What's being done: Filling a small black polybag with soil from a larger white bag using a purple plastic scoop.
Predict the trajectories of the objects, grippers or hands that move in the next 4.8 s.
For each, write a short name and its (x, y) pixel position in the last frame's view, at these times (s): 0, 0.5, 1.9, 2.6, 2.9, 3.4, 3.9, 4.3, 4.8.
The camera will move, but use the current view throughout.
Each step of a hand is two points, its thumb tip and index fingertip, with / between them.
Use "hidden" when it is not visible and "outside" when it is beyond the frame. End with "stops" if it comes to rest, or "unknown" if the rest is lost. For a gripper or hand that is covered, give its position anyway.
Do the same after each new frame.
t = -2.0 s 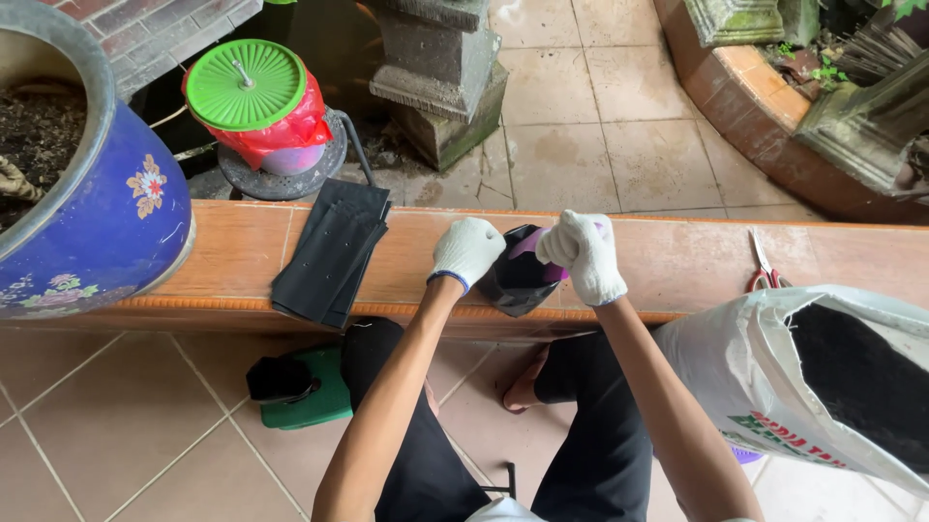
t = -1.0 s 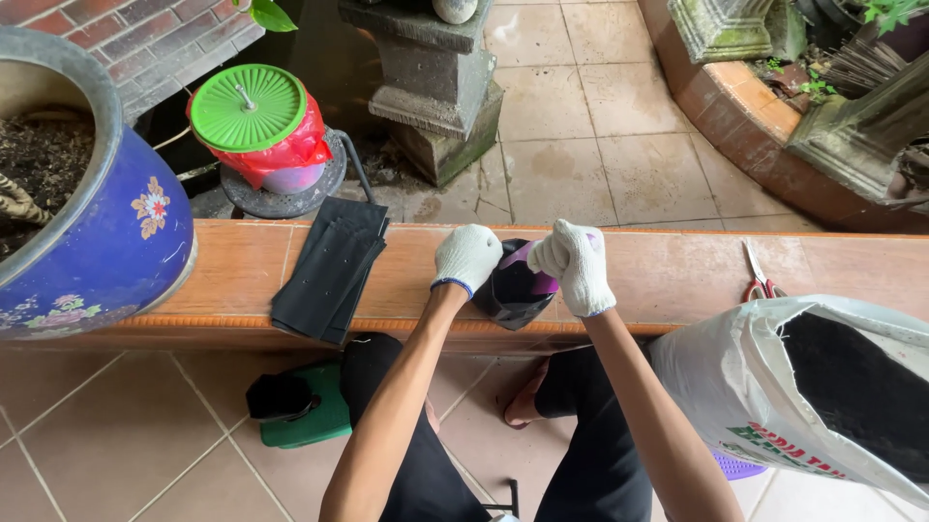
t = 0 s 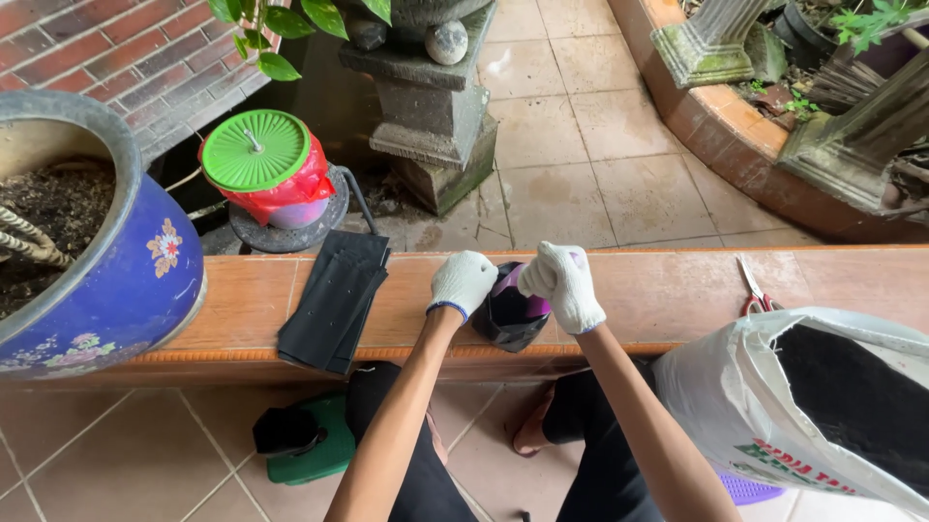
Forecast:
left hand: (483, 271)/(487, 279) (485, 273)/(491, 287) (484, 285)/(489, 296) (480, 284)/(485, 296) (477, 284)/(483, 293) (488, 281)/(490, 289) (478, 285)/(484, 295) (473, 291)/(478, 304) (471, 285)/(480, 295)
right hand: (534, 242)/(556, 286) (542, 237)/(566, 287) (533, 247)/(557, 292) (535, 245)/(558, 291) (532, 246)/(554, 296) (550, 238)/(568, 289) (545, 241)/(565, 288) (530, 250)/(555, 294) (546, 246)/(578, 287)

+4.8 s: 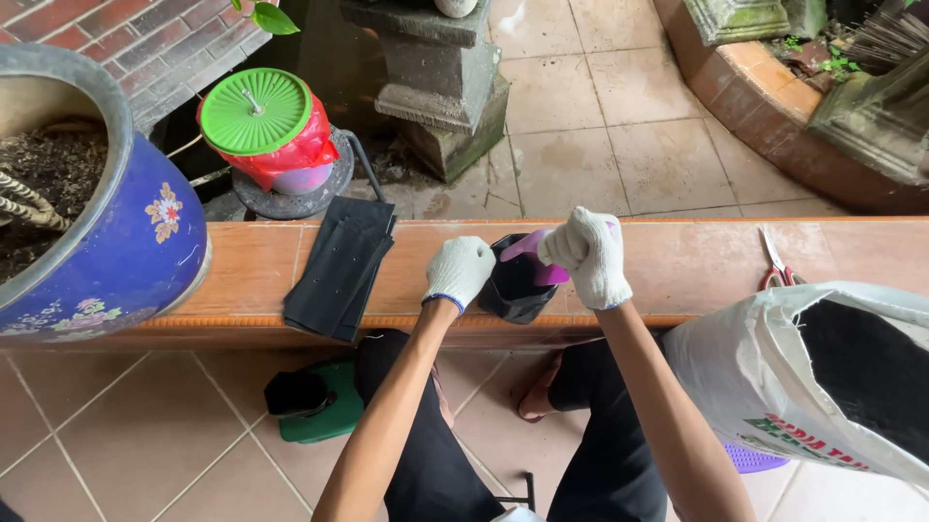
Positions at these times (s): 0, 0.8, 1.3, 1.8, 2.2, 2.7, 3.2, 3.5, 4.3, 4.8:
purple plastic scoop: (540, 251) (521, 263) (513, 264) (525, 266) (527, 266) (540, 270) stops
right hand: (559, 212)/(592, 255) (515, 226)/(543, 263) (509, 231)/(529, 260) (515, 230)/(526, 253) (521, 228)/(525, 247) (533, 239)/(536, 269) (544, 236)/(560, 278) (550, 228)/(569, 276) (553, 224)/(572, 272) (558, 228)/(570, 279)

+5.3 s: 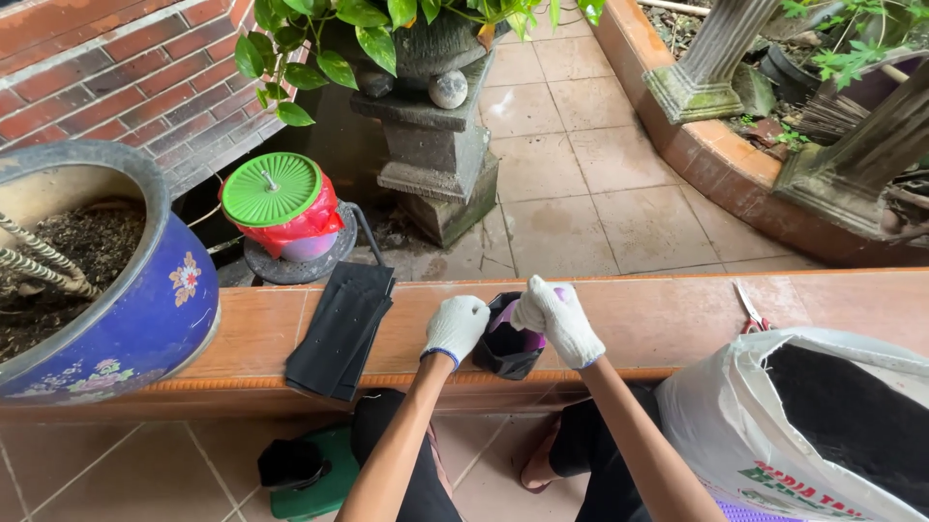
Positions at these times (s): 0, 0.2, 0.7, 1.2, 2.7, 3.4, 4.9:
left hand: (479, 311)/(484, 322) (476, 310)/(480, 322) (475, 310)/(481, 320) (477, 309)/(483, 319) (476, 308)/(482, 316) (479, 312)/(480, 325) (484, 331)/(481, 341)
right hand: (522, 275)/(542, 318) (537, 268)/(552, 318) (528, 272)/(545, 322) (503, 274)/(526, 312) (537, 272)/(561, 323) (503, 303)/(528, 338) (504, 298)/(519, 328)

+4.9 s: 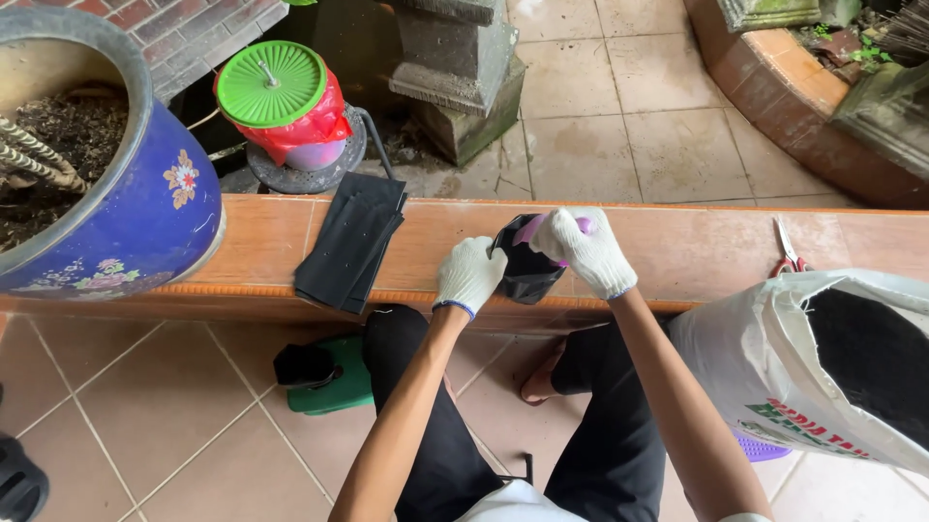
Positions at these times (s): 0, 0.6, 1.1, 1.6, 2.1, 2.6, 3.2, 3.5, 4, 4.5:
purple plastic scoop: (537, 232) (537, 236) (534, 232) (528, 233) (532, 245) (540, 247) (536, 240) (534, 242) (530, 251) (540, 245)
right hand: (526, 218)/(540, 252) (544, 196)/(548, 245) (530, 198)/(536, 235) (516, 214)/(526, 243) (520, 216)/(527, 249) (543, 207)/(554, 254) (527, 209)/(544, 251) (521, 209)/(541, 252) (520, 218)/(535, 264) (556, 196)/(570, 255)

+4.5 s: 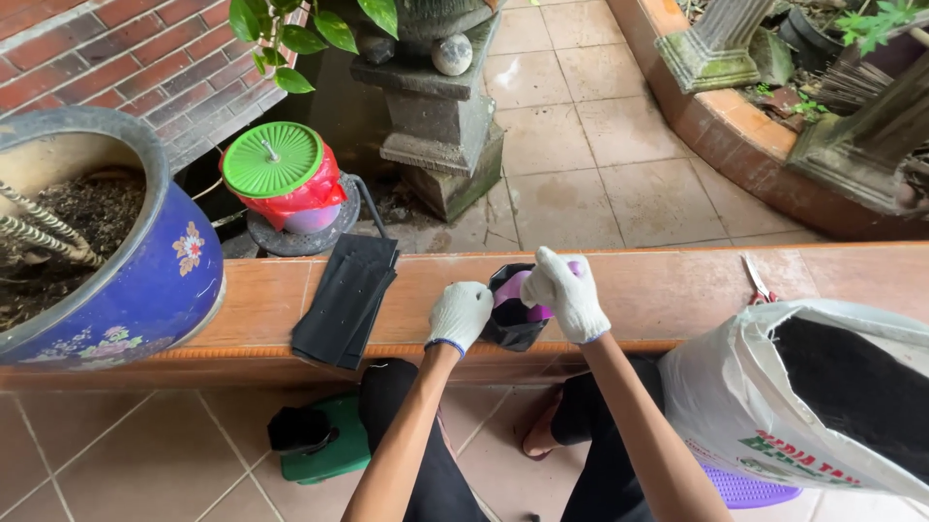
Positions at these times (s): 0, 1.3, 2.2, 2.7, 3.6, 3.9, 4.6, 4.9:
left hand: (484, 294)/(488, 306) (489, 291)/(489, 302) (492, 282)/(482, 269) (491, 281)/(493, 282) (495, 279)/(498, 281) (498, 277)/(504, 281) (507, 275)/(513, 280) (504, 273)/(513, 278)
right hand: (533, 245)/(551, 298) (509, 255)/(523, 296) (552, 287)/(550, 277) (553, 286)/(545, 245) (525, 298)/(515, 288) (543, 296)/(534, 290) (557, 304)/(555, 307) (573, 295)/(579, 290)

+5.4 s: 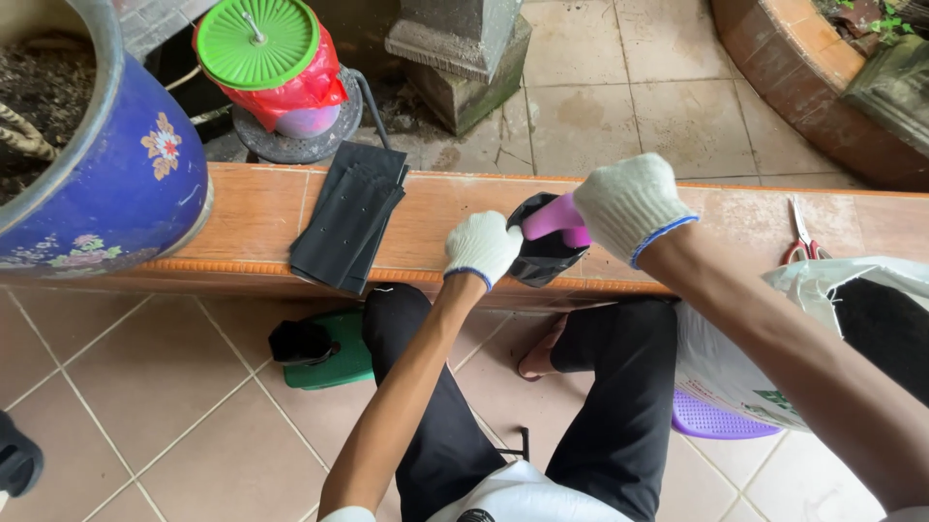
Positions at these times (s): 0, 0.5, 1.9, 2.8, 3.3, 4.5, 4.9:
purple plastic scoop: (563, 219) (552, 223) (571, 226) (594, 215) (627, 215) (900, 330) outside
small open black polybag: (546, 244) (537, 243) (548, 239) (555, 236) (557, 235) (573, 239) (573, 239)
left hand: (513, 231)/(505, 239) (505, 229)/(498, 241) (513, 207)/(516, 206) (538, 207)/(526, 209) (531, 203)/(520, 202) (813, 227)/(813, 224) outside
right hand: (616, 223)/(624, 218) (587, 225)/(601, 219) (595, 234)/(618, 233) (612, 231)/(641, 234) (656, 222)/(683, 230) outside outside

